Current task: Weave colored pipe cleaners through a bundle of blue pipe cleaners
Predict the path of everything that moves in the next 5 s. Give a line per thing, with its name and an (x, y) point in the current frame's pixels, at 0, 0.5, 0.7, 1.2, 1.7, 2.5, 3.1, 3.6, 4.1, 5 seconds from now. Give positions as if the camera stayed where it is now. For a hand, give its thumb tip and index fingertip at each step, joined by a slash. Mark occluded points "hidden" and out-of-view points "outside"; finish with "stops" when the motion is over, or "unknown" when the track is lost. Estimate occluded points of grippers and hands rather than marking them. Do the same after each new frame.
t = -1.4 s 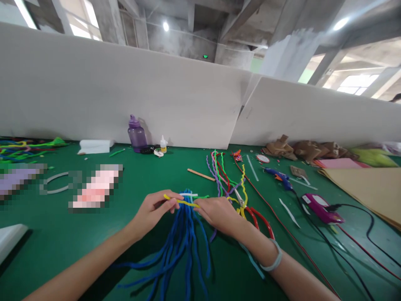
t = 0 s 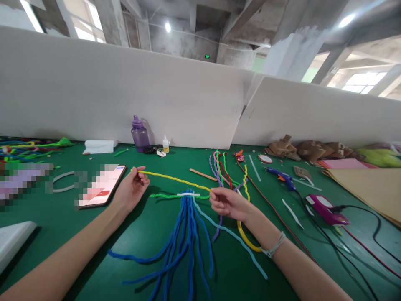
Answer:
yellow pipe cleaner: (179, 181) (172, 187) (173, 187) (172, 180) (174, 175) (175, 202) (173, 198) (165, 203) (169, 191) (166, 197)
left hand: (137, 169)/(141, 168) (134, 170)/(136, 168) (134, 171)/(137, 169) (132, 170)/(135, 167) (131, 168)/(134, 175) (137, 167)/(138, 178) (133, 168)/(136, 172) (131, 169)/(134, 174) (129, 168)/(133, 171) (124, 169)/(132, 172)
right hand: (212, 190)/(215, 200) (207, 203)/(219, 211) (211, 203)/(215, 211) (210, 191)/(207, 197) (215, 181)/(210, 190) (196, 216)/(193, 217) (197, 215)/(216, 225) (193, 227)/(200, 232) (200, 207)/(212, 218) (202, 220)/(211, 226)

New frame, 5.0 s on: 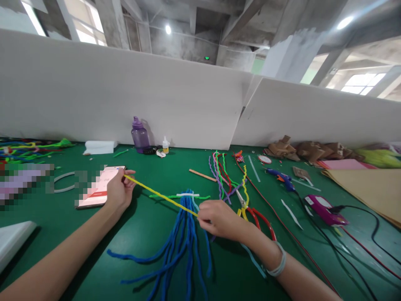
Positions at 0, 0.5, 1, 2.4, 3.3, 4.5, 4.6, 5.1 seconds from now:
yellow pipe cleaner: (165, 197) (164, 199) (186, 178) (219, 196) (210, 210) (200, 215) stops
left hand: (124, 169)/(132, 172) (125, 167)/(132, 172) (152, 172)/(160, 171) (192, 226)/(206, 220) (191, 218)/(199, 212) (191, 221)/(197, 224) (193, 225)/(199, 227) (190, 231)/(198, 236)
right hand: (201, 220)/(209, 226) (198, 221)/(202, 228) (217, 185)/(218, 171) (220, 198)/(218, 203) (209, 213)/(210, 215) (200, 217)/(194, 217) (200, 217)/(193, 216) (201, 216)/(196, 216)

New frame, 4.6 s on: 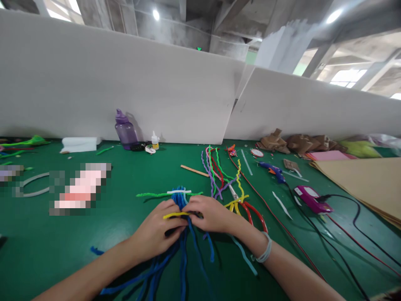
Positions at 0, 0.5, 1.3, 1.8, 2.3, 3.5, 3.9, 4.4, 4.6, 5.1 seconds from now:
yellow pipe cleaner: (191, 214) (192, 212) (191, 212) (190, 218) (190, 218) (183, 220) stops
bundle of blue pipe cleaners: (179, 237) (179, 236) (178, 237) (176, 235) (175, 235) (178, 236) (181, 237) (187, 238) (188, 238) (179, 236)
left hand: (183, 225)/(189, 227) (180, 232)/(188, 236) (180, 240)/(179, 243) (172, 219)/(173, 218) (172, 223)/(170, 227) (171, 218)/(173, 226) (178, 233)/(179, 234) (180, 240)/(188, 244) (180, 243)/(179, 249) (166, 224)/(166, 231)

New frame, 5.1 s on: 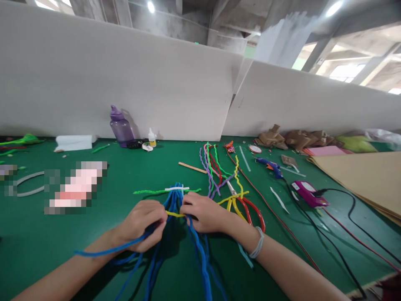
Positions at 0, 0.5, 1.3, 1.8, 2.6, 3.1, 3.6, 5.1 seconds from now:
yellow pipe cleaner: (182, 216) (182, 217) (177, 219) (179, 221) (178, 223) (178, 223) (178, 224) (172, 224)
left hand: (163, 221)/(163, 228) (172, 224)/(179, 223) (166, 213)/(153, 207) (167, 216)/(167, 220) (163, 221)/(158, 226) (161, 216)/(155, 224) (165, 220)/(158, 225) (157, 216)/(147, 228)
right hand: (189, 217)/(184, 218) (188, 217)/(182, 217) (177, 220)/(178, 219) (182, 220)/(180, 222) (181, 222)/(181, 227) (182, 223)/(181, 227) (181, 223)/(182, 227) (172, 226)/(172, 227)

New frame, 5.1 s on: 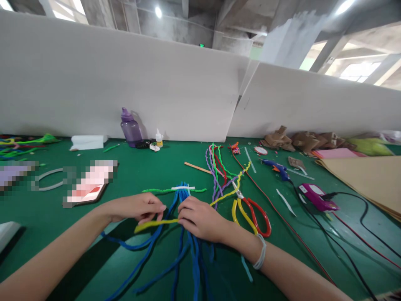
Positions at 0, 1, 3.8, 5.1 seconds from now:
yellow pipe cleaner: (179, 221) (178, 221) (203, 215) (191, 216)
left hand: (165, 212)/(156, 223) (165, 224)/(159, 229) (164, 222)/(157, 223) (151, 217)/(152, 220)

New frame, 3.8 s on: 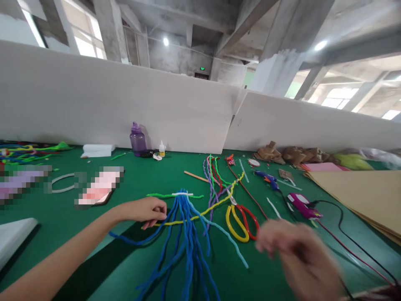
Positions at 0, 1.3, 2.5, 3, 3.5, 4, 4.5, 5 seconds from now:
yellow pipe cleaner: (200, 215) (191, 217) (187, 215) (186, 215) (184, 217) (183, 215) (180, 216) (185, 216)
bundle of blue pipe cleaners: (185, 235) (183, 230) (179, 229) stops
left hand: (167, 219)/(161, 221) (155, 217)/(156, 219) (167, 209)/(167, 211) (169, 210)/(169, 213) (168, 210)/(168, 213) (166, 209)/(175, 208) (167, 210)/(176, 212) (169, 211)/(177, 212)

